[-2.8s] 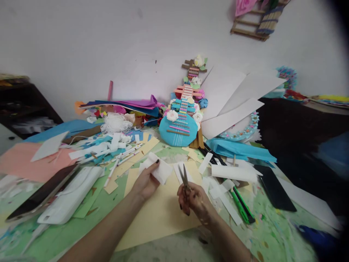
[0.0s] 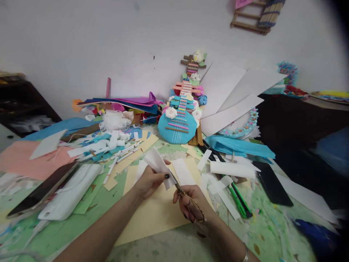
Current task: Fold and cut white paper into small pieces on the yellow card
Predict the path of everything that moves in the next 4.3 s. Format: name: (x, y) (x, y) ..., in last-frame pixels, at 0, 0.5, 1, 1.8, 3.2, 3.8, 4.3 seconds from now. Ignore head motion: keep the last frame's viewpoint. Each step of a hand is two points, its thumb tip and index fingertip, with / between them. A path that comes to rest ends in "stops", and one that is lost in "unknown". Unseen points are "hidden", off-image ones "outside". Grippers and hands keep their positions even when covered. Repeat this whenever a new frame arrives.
folded white paper piece: (159, 167) (162, 171) (165, 172) (169, 176) (172, 182) (172, 180) (171, 186)
left hand: (169, 175)/(168, 163) (172, 179)/(169, 166) (174, 181)/(172, 169) (173, 175)/(172, 170) (178, 184)/(177, 177) (171, 177)/(173, 171) (173, 175)/(173, 173)
right hand: (184, 197)/(174, 203) (187, 190)/(171, 203) (188, 193)/(178, 187) (189, 191)/(178, 184) (190, 193)/(178, 183) stops

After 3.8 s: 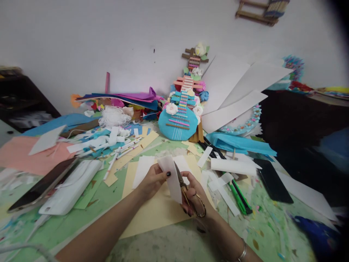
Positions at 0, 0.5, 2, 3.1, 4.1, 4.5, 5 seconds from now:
gold-handled scissors: (183, 186) (182, 186) (185, 186) (205, 170) (195, 177) (181, 185) (195, 176)
folded white paper piece: (172, 178) (171, 183) (175, 193) (142, 166) stops
folded white paper piece: (183, 164) (183, 164) (183, 164) (186, 171) (171, 157) (161, 154) (168, 165)
left hand: (172, 174)/(174, 168) (173, 172)/(174, 170) (178, 179)/(179, 177) (184, 175)/(184, 175) (176, 150)/(173, 149) (164, 148)/(162, 147) (172, 157)/(171, 153)
right hand: (191, 189)/(178, 179) (193, 190)/(177, 180) (186, 189)/(181, 178) (209, 165)/(200, 165) (202, 174)/(187, 178) (185, 189)/(169, 191) (179, 183)/(185, 179)

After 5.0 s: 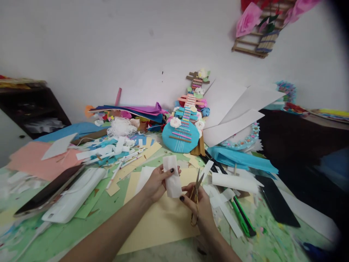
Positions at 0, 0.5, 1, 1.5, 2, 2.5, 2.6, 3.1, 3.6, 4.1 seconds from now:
gold-handled scissors: (196, 189) (198, 190) (204, 188) (197, 190) (195, 190) (192, 192) (193, 191) (191, 192) (194, 189) (190, 196)
folded white paper piece: (172, 176) (174, 181) (177, 177) (170, 183) (166, 177) (168, 168) (169, 168) (170, 171) (175, 178) (169, 202)
left hand: (175, 169)/(174, 165) (170, 165)/(170, 167) (178, 180)/(177, 174) (167, 182)/(176, 176) (166, 169)/(168, 169) (169, 171)/(168, 166) (169, 171)/(168, 166) (172, 174)/(170, 167) (178, 183)/(175, 173) (175, 206)/(172, 191)
right hand: (180, 196)/(187, 192) (184, 193)/(188, 192) (190, 189)/(194, 188) (186, 197)/(188, 192) (187, 195)/(186, 191) (186, 195)/(181, 190) (186, 194)/(182, 190) (185, 195)/(181, 192) (192, 196)/(185, 191) (176, 199)/(179, 204)

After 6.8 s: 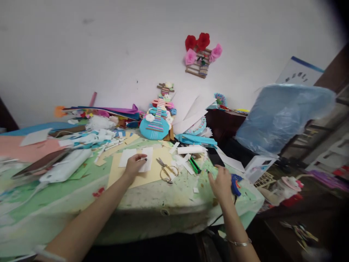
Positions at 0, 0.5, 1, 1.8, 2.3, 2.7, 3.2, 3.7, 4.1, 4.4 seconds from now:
gold-handled scissors: (164, 167) (165, 167) (163, 167) (160, 165) (164, 157) (160, 161) (160, 163) (159, 163) stops
folded white paper piece: (146, 159) (143, 157) (142, 153) (141, 151) (142, 152) (140, 151) (139, 150) (139, 151) stops
left hand: (146, 160)/(146, 156) (144, 159)/(142, 153) (143, 155)/(138, 150) (146, 148)/(144, 145) (141, 146)/(139, 144) stops
right hand: (209, 174)/(214, 168) (153, 170)/(154, 166) (163, 170)/(163, 168) (160, 164)/(162, 161) (161, 157)/(160, 160) (163, 155)/(156, 168) (163, 156)/(156, 171) (162, 156)/(155, 173) (161, 157)/(153, 176) (162, 155)/(152, 176)

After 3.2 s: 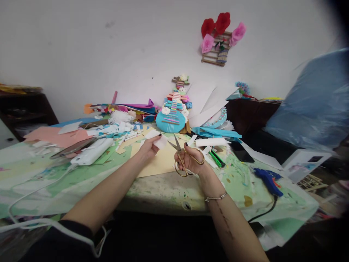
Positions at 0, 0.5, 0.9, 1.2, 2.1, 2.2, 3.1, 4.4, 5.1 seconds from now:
folded white paper piece: (157, 139) (157, 141) (158, 142) (159, 142) (160, 139) (161, 140) (163, 141) stops
right hand: (183, 143)/(177, 160) (183, 143)/(176, 161) (182, 143)/(174, 163) (183, 142)/(173, 163) (182, 144)/(172, 159) (181, 145)/(172, 158) (181, 146)/(174, 153) (179, 147)/(176, 149) (175, 151)/(175, 151)

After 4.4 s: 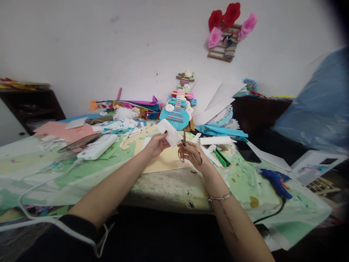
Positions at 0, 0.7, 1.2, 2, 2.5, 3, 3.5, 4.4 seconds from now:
left hand: (169, 133)/(170, 134) (172, 137)/(172, 134) (172, 140)/(173, 133) (172, 139)/(172, 133) (171, 139)/(172, 133) (173, 143)/(175, 134) (175, 144)/(177, 135) (175, 147)/(179, 136)

